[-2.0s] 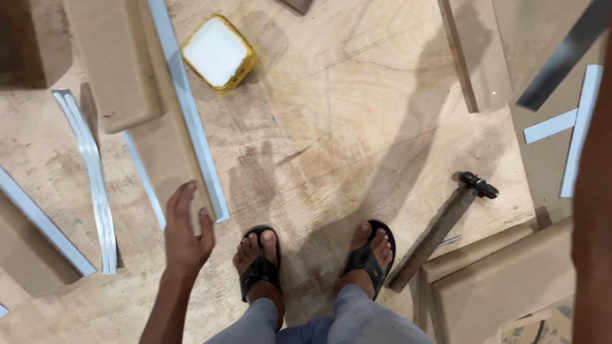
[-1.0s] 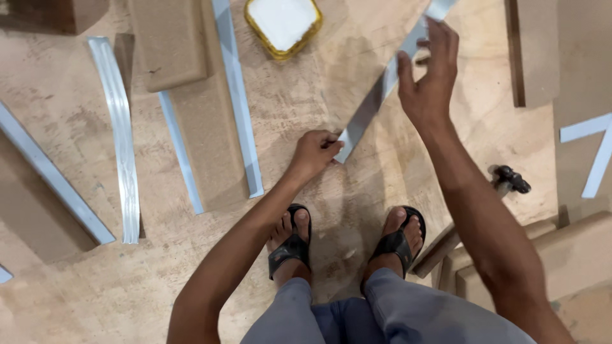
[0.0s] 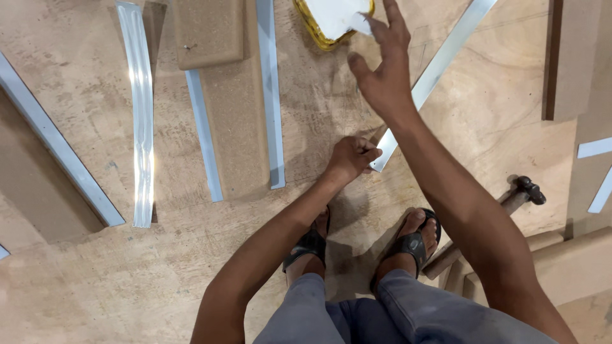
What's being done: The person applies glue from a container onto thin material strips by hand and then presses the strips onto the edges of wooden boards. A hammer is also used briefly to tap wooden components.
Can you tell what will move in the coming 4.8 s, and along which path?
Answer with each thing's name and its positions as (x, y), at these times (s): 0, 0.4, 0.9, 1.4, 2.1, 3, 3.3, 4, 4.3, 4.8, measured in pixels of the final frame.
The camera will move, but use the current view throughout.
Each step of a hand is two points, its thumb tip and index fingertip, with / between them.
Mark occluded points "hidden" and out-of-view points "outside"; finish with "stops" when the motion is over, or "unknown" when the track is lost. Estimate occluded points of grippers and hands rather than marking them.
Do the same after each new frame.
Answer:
long silver laminate strip: (432, 75) (423, 79) (440, 77) (428, 90) (421, 99) stops
left hand: (381, 150)/(377, 155) (378, 150)/(374, 157) (387, 159)/(376, 172) (384, 158)/(374, 167) (391, 132)/(385, 150) (399, 136)/(390, 142) stops
right hand: (351, 57)/(359, 16) (422, 72)/(429, 38) (494, 29)/(508, 4) (472, 56)/(498, 20) (461, 71)/(495, 31) (467, 59)/(489, 31) (474, 38)/(482, 28) (471, 35)/(483, 21) (470, 35)/(484, 22) (470, 34)/(478, 27)

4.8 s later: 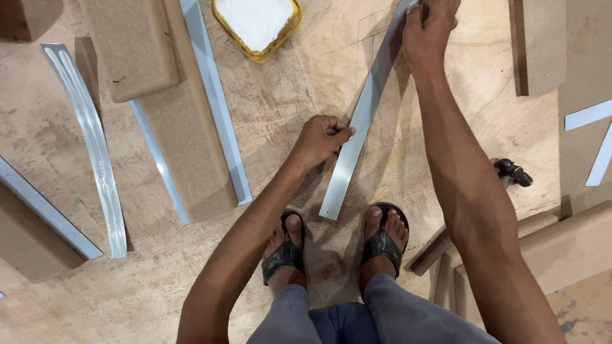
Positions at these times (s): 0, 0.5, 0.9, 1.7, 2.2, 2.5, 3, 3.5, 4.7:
long silver laminate strip: (369, 96) (368, 97) (368, 100) (363, 110) (362, 109) (359, 105) (367, 87) (369, 80) (377, 65)
left hand: (353, 130)/(347, 139) (353, 131)/(348, 140) (354, 132)/(347, 142) (352, 137)/(346, 146) (345, 150)/(341, 156) (333, 192)/(328, 197) (341, 172)/(336, 175) (341, 163)/(337, 165) (340, 152)/(333, 155)
right hand: (415, 8)/outside (410, 16)/outside (401, 38)/(409, 4) (367, 90)/(384, 55) (359, 118)/(374, 84) (354, 122)/(368, 88) (349, 129)/(366, 93) (344, 148)/(352, 114) (286, 103)/(266, 71)

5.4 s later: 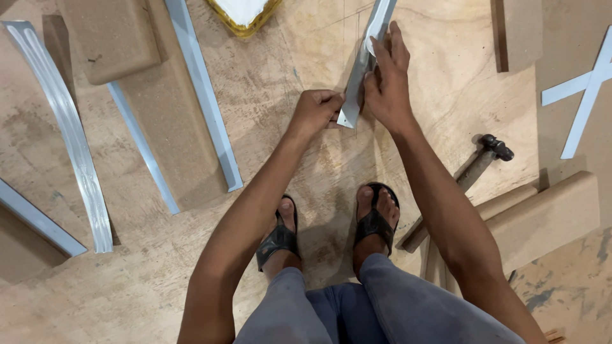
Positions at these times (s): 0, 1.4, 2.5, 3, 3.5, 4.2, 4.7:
long silver laminate strip: (380, 19) (370, 52) (369, 46) (361, 47) (362, 46) (358, 63) (368, 67)
left hand: (344, 97)/(348, 101) (328, 86)/(343, 102) (333, 149)/(337, 147) (338, 150)/(342, 150) (340, 150)/(343, 151) (336, 159)/(339, 156) (340, 160)/(343, 157)
right hand: (376, 76)/(372, 40) (338, 155)/(341, 119) outside outside outside (383, 56)/(384, 7) (392, 82)/(383, 44)

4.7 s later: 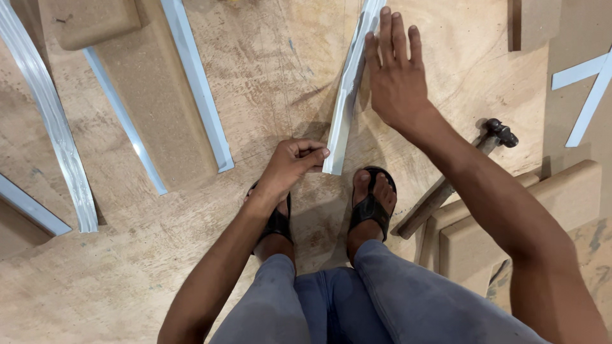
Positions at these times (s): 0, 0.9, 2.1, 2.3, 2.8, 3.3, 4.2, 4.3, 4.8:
long silver laminate strip: (357, 55) (375, 17) (364, 6) (365, 10) (359, 23) (359, 38) (348, 47) (340, 60) (313, 112)
left hand: (326, 152)/(331, 149) (335, 120)/(336, 122) (330, 103)/(334, 102) (332, 100)/(337, 102) (333, 100)/(337, 102) (334, 99)/(339, 100) (312, 127)/(316, 127) (296, 145)/(299, 145) (242, 183)/(247, 177)
right hand: (383, 72)/(374, 32) (248, 37)/outside (378, 49)/(381, 5) (391, 36)/outside (369, 46)/(372, 6) (350, 104)/(353, 67) (363, 133)/(380, 95) (360, 127)/(377, 82) (314, 120)/(287, 90)

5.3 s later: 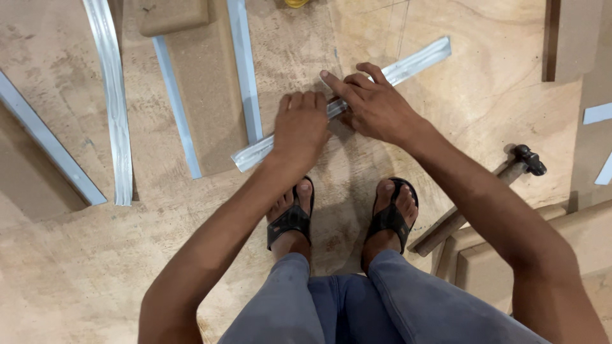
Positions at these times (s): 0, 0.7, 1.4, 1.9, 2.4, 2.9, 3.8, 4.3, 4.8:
long silver laminate strip: (339, 105) (299, 112) (1, 105) (2, 89) (18, 72) (66, 55) outside stops
short pale blue laminate strip: (605, 172) (605, 172) (605, 172) (605, 172) (605, 172) (605, 172) outside outside outside
left hand: (321, 127)/(320, 97) (296, 125)/(301, 102) (61, 114)/(43, 112) (59, 118)/(37, 116) (39, 128)/(29, 129) (70, 83)/(45, 64) (293, 96)/(294, 75) (286, 93)/(286, 75) (295, 102)/(295, 83)
right hand: (343, 115)/(326, 70) (343, 131)/(358, 71) (359, 99)/(410, 25) (369, 81)/(408, 21) (380, 78)/(427, 21) (510, 93)/(554, 88) (546, 117)/(584, 99) (524, 110)/(566, 105) (529, 111)/(568, 105)

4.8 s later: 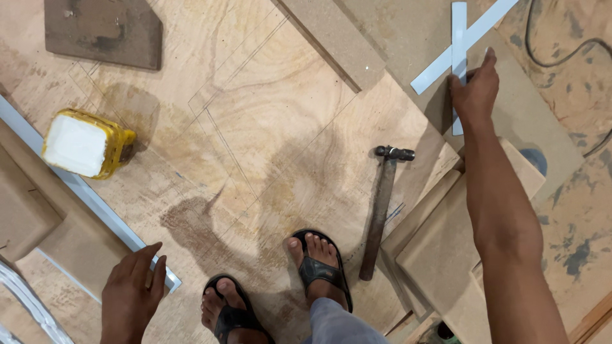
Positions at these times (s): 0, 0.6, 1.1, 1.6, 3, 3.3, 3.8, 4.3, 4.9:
short pale blue laminate strip: (459, 67) (470, 72) (484, 74) (326, 126) (220, 156) (240, 150) (238, 102) (215, 163) (215, 163)
left hand: (164, 261)/(158, 245) (176, 249)/(171, 236) (168, 245)/(164, 231) (196, 241)/(194, 225) (242, 156)/(237, 138) (253, 107)/(227, 97) (253, 95)/(236, 86) (216, 98)/(188, 87) (238, 203)/(217, 178)
right hand: (453, 80)/(492, 51) (471, 81)/(505, 51) (486, 94)/(519, 55) (374, 115)/(378, 96) (264, 166)/(262, 137) (266, 164)/(267, 130) (280, 158)/(290, 124) (285, 152)/(296, 120) (157, 159)/(121, 122)

